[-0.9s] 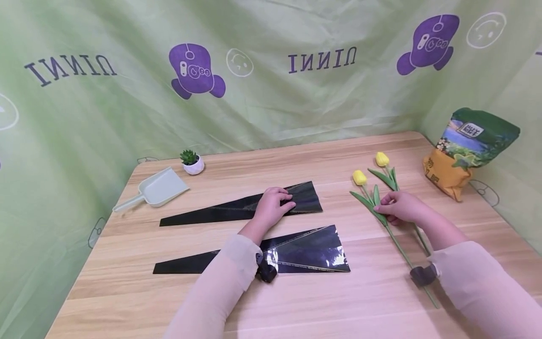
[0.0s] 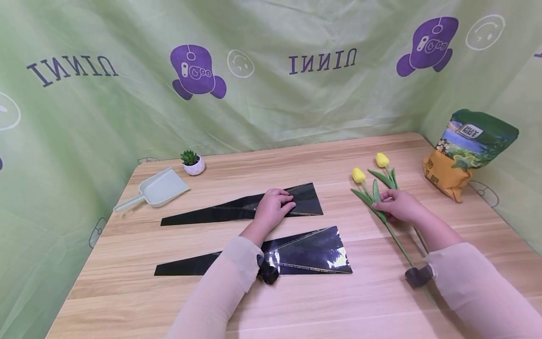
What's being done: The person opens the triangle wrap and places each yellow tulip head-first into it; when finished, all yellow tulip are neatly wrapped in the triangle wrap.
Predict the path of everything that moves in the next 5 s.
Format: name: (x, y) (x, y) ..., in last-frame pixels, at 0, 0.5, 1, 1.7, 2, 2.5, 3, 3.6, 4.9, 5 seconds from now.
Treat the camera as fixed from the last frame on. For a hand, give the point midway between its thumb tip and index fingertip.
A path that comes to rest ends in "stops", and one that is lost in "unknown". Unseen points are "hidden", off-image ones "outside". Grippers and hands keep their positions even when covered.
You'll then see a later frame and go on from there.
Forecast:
yellow tulip: (379, 211) (378, 208) (376, 204) (388, 183) (392, 175) (408, 167) (396, 170) (369, 180) (331, 187) (331, 187)
right hand: (378, 206) (377, 199) (375, 197) (390, 175) (395, 170) (413, 163) (397, 166) (362, 177) (338, 181) (343, 180)

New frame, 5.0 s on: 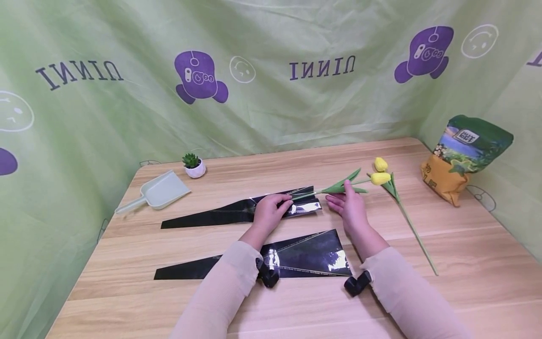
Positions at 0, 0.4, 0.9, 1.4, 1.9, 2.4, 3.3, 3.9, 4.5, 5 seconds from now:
yellow tulip: (330, 190) (332, 192) (320, 193) (305, 196) (306, 195) (305, 197) (294, 199) (273, 203) (263, 204) (256, 206)
right hand: (342, 184) (347, 185) (332, 188) (320, 190) (333, 187) (343, 190) (341, 194) (320, 199) (311, 201) (305, 201)

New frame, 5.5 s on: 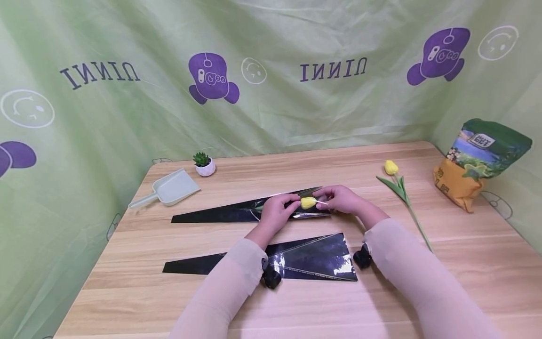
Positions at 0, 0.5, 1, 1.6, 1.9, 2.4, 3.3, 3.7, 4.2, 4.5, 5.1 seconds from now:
yellow tulip: (404, 198) (404, 198) (404, 198) (404, 198) (404, 198) (404, 198) (404, 198) (404, 198) (406, 197) (400, 197) (401, 180)
left hand: (301, 201) (301, 202) (298, 208) (325, 243) (326, 247) (329, 251) (327, 243) stops
right hand: (316, 201) (338, 198) (374, 200) (412, 204) (413, 204) (410, 206) (410, 205) (409, 204) (411, 202) (405, 201) (399, 184)

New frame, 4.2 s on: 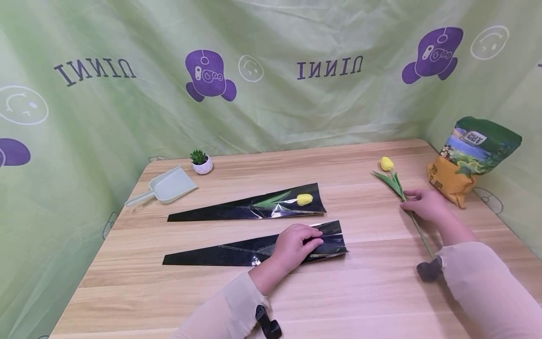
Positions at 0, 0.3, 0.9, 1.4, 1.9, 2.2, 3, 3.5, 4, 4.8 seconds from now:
yellow tulip: (401, 193) (396, 193) (396, 176) (404, 174) (404, 182) (390, 193) (368, 204) (362, 207) (363, 209) (355, 219)
right hand: (405, 198) (400, 198) (395, 181) (403, 175) (400, 183) (388, 193) (358, 206) (356, 207) (376, 204) (373, 213)

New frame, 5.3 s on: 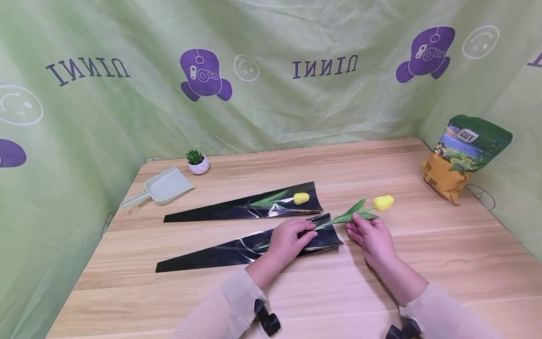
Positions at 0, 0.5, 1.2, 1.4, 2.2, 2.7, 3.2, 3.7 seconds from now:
yellow tulip: (340, 219) (339, 219) (340, 221) (340, 223) (314, 232) (304, 236) (291, 240) (282, 241)
right hand: (356, 215) (368, 209) (385, 208) (383, 212) (358, 224) (348, 228) (337, 230) (329, 232)

